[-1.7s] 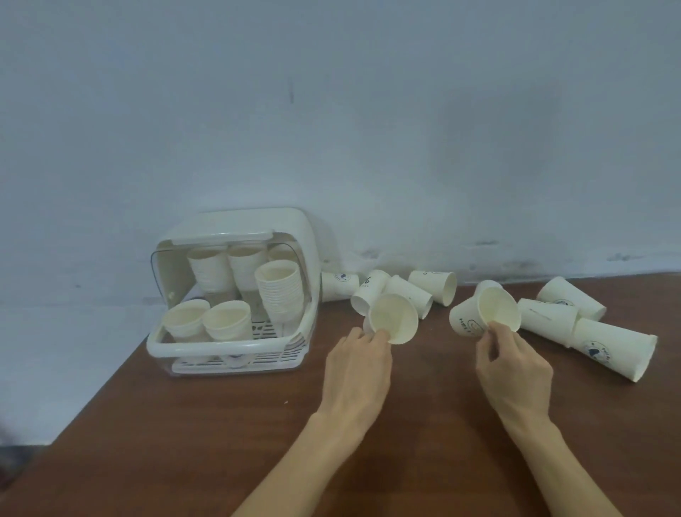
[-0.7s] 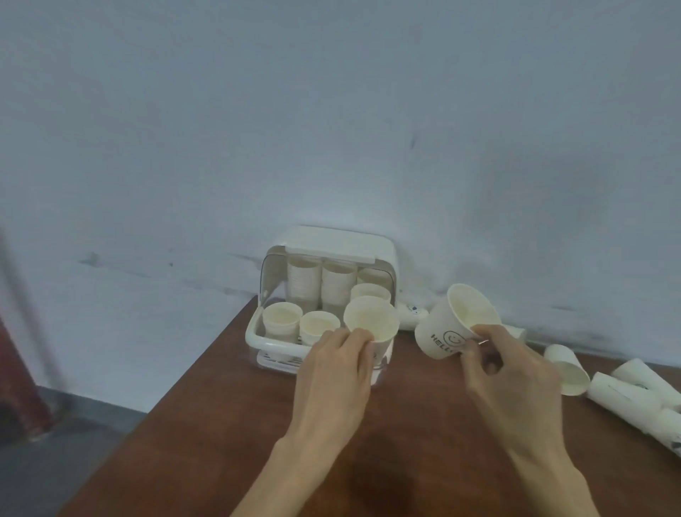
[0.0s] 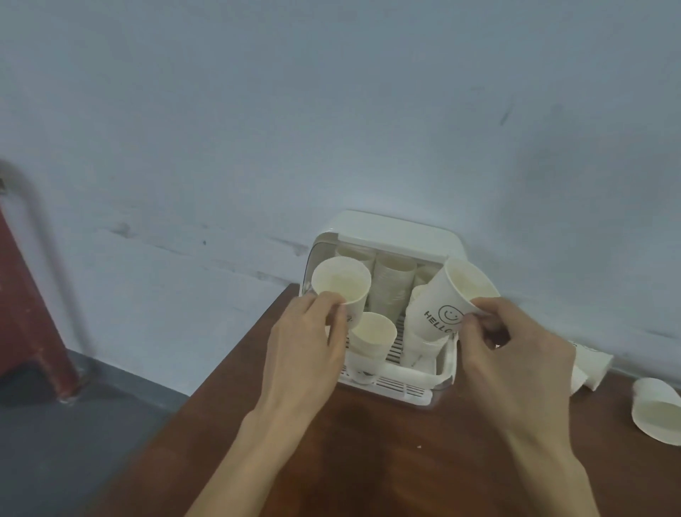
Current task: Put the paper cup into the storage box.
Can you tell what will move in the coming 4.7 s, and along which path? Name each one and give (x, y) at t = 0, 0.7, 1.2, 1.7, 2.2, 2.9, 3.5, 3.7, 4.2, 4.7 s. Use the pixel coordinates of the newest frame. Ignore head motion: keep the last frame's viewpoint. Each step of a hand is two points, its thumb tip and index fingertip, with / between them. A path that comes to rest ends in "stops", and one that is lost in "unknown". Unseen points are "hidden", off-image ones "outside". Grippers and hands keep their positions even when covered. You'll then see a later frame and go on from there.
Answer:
white paper cup with dark logo: (342, 288) (321, 269) (325, 276) (326, 291) (328, 312) stops
white HELLO smiley paper cup: (450, 300) (396, 287) (374, 323) (372, 329) stops
left hand: (339, 311)/(343, 303) (319, 280)/(321, 284) (320, 284)/(324, 287) (321, 292)/(324, 297) (320, 313)/(320, 328) (357, 327)/(359, 312) (537, 457)/(523, 420) (591, 485)/(574, 439) outside outside
right hand: (470, 320)/(463, 303) (409, 299)/(402, 291) (385, 321)/(382, 325) (391, 344)/(384, 347) (394, 341)/(377, 314) (432, 358)/(408, 335) (670, 486)/(606, 428) outside/(675, 455) outside outside

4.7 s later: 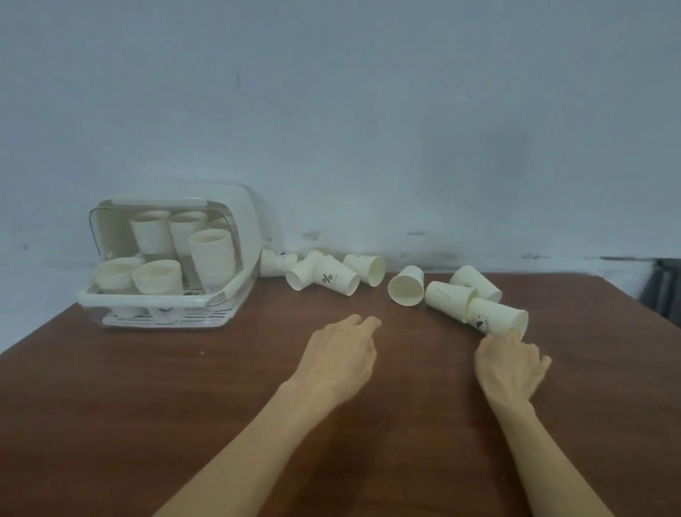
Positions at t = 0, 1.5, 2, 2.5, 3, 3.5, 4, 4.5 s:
white paper cup with blue logo: (450, 300) (452, 299) (398, 303) (307, 324) (217, 329) (120, 324) (91, 316) (96, 284)
white paper cup with blue logo: (498, 319) (513, 312) (480, 315) (395, 323) (289, 290) (152, 248) (138, 240) (146, 271)
left hand: (372, 332)/(382, 317) (427, 304)/(442, 293) (371, 308)/(389, 292) (284, 323)/(286, 312) (172, 329)/(172, 328) (63, 321)/(62, 321) (31, 319)/(29, 321) (36, 286)/(47, 286)
right hand: (498, 337)/(504, 350) (511, 335)/(506, 334) (482, 331)/(482, 339) (398, 343)/(403, 353) (300, 315)/(307, 323) (154, 250)/(179, 270) (141, 237)/(162, 249) (165, 279)/(159, 283)

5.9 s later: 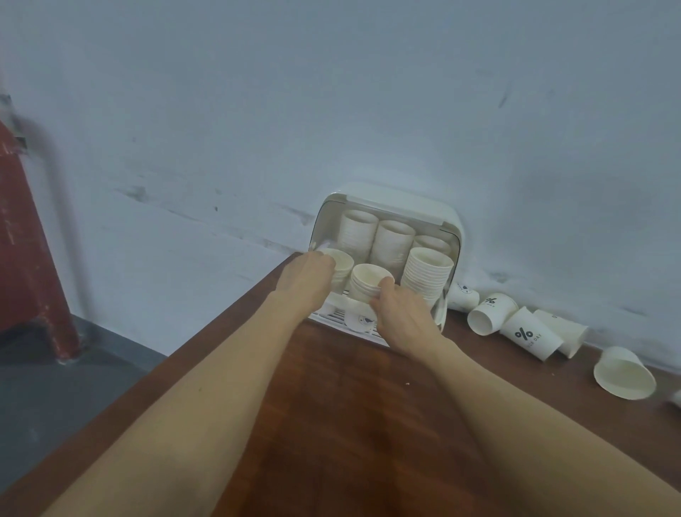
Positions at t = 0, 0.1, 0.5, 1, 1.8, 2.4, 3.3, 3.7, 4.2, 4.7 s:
white paper cup with blue logo: (624, 373) (624, 373) (624, 373) (624, 373) (624, 373) (624, 373) (624, 373) (624, 373) (623, 367) outside
left hand: (310, 273)/(321, 276) (312, 274)/(324, 271) (345, 284)/(350, 275) (428, 331)/(426, 321) (591, 419)/(576, 398) (664, 441)/(648, 424) (659, 414)/(644, 406) (664, 401)/(646, 402) (657, 386)/(636, 380) outside
right hand: (379, 299)/(383, 291) (380, 299)/(383, 291) (399, 331)/(395, 290) (544, 403)/(536, 360) outside outside outside outside outside outside

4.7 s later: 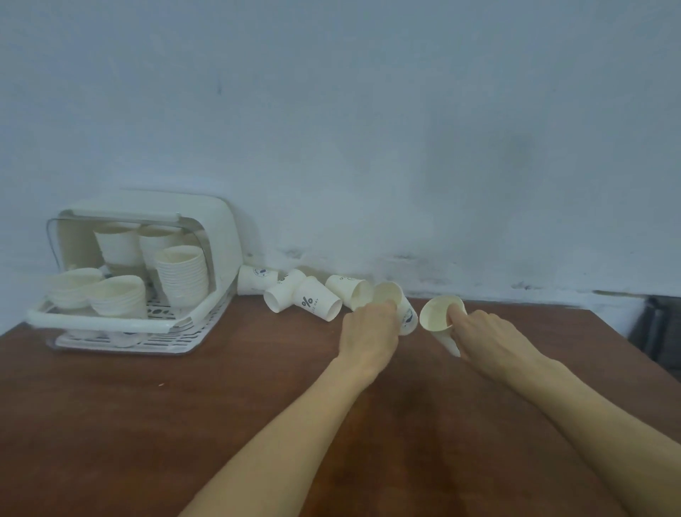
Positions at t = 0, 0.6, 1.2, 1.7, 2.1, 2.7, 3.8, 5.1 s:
white paper cup with blue logo: (395, 309) (317, 346) (133, 360) outside outside outside (61, 264) (78, 279)
white paper cup with small logo: (443, 323) (382, 340) (212, 333) (104, 285) (72, 245) (102, 281) (124, 289) (122, 289)
left hand: (386, 313)/(389, 313) (293, 348)/(294, 348) (85, 360)/(92, 369) outside outside outside (17, 276)/(41, 262) (41, 301)/(56, 265)
right hand: (455, 330)/(457, 320) (390, 335)/(398, 332) (212, 325)/(224, 324) (99, 277)/(122, 291) (71, 242)/(92, 260) (121, 274)/(119, 280) (141, 328)/(131, 312) (130, 317)/(137, 285)

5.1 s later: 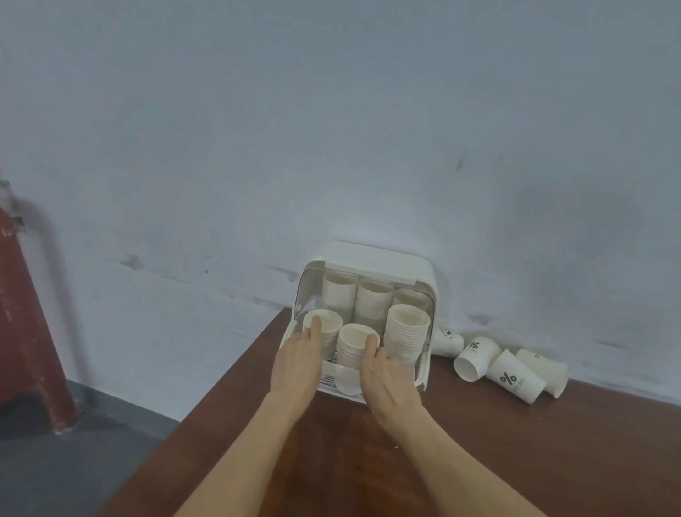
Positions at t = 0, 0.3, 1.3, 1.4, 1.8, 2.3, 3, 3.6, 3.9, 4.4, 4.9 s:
white paper cup with percent sign: (477, 358) (477, 358) (477, 358) (477, 358) (477, 358) (477, 358) (474, 365) (483, 361) (486, 341) (460, 322) (432, 308)
white HELLO smiley paper cup: (545, 372) (545, 372) (545, 372) (545, 372) (545, 372) (545, 366) (554, 361) (558, 348) (553, 347) (542, 348) (555, 326)
left hand: (306, 345)/(315, 313) (309, 351)/(317, 312) (495, 344)/(490, 317) (498, 341)/(493, 314) (499, 347)/(495, 319) (486, 356)/(484, 332) (494, 346)/(489, 338) (484, 344)/(483, 337) (490, 318)/(482, 319) (462, 295)/(452, 298) (430, 282)/(421, 286)
right hand: (374, 372)/(378, 341) (381, 370)/(376, 325) (559, 396)/(556, 374) (557, 393)/(557, 372) (560, 378)/(568, 390) (552, 376)/(547, 384) (565, 371)/(558, 375) (567, 359)/(558, 362) (560, 356)/(553, 357) (546, 366)/(541, 360) (564, 351)/(553, 349)

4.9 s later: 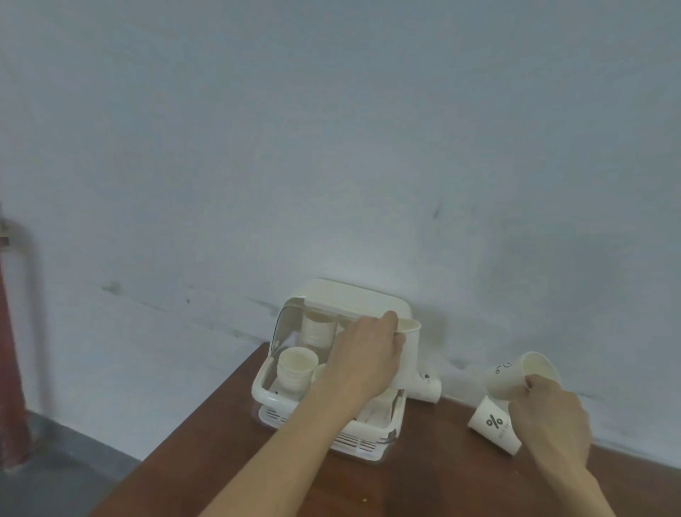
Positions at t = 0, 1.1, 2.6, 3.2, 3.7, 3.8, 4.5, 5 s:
white paper cup with percent sign: (404, 352) (301, 351) (296, 360) stops
white HELLO smiley paper cup: (521, 376) (400, 336) (323, 372) (330, 377) stops
left hand: (400, 327)/(392, 331) (289, 349)/(294, 341) (273, 381)/(284, 355) (302, 377)/(311, 357) (400, 408)/(401, 397) (420, 414)/(417, 400) (456, 438)/(455, 426) (460, 431)/(457, 417)
right hand: (530, 402)/(520, 399) (409, 353)/(410, 364) (333, 387)/(328, 394) (376, 392)/(365, 381) (500, 449)/(487, 430) (514, 456)/(500, 433) (493, 426)/(476, 405) (501, 430)/(489, 422)

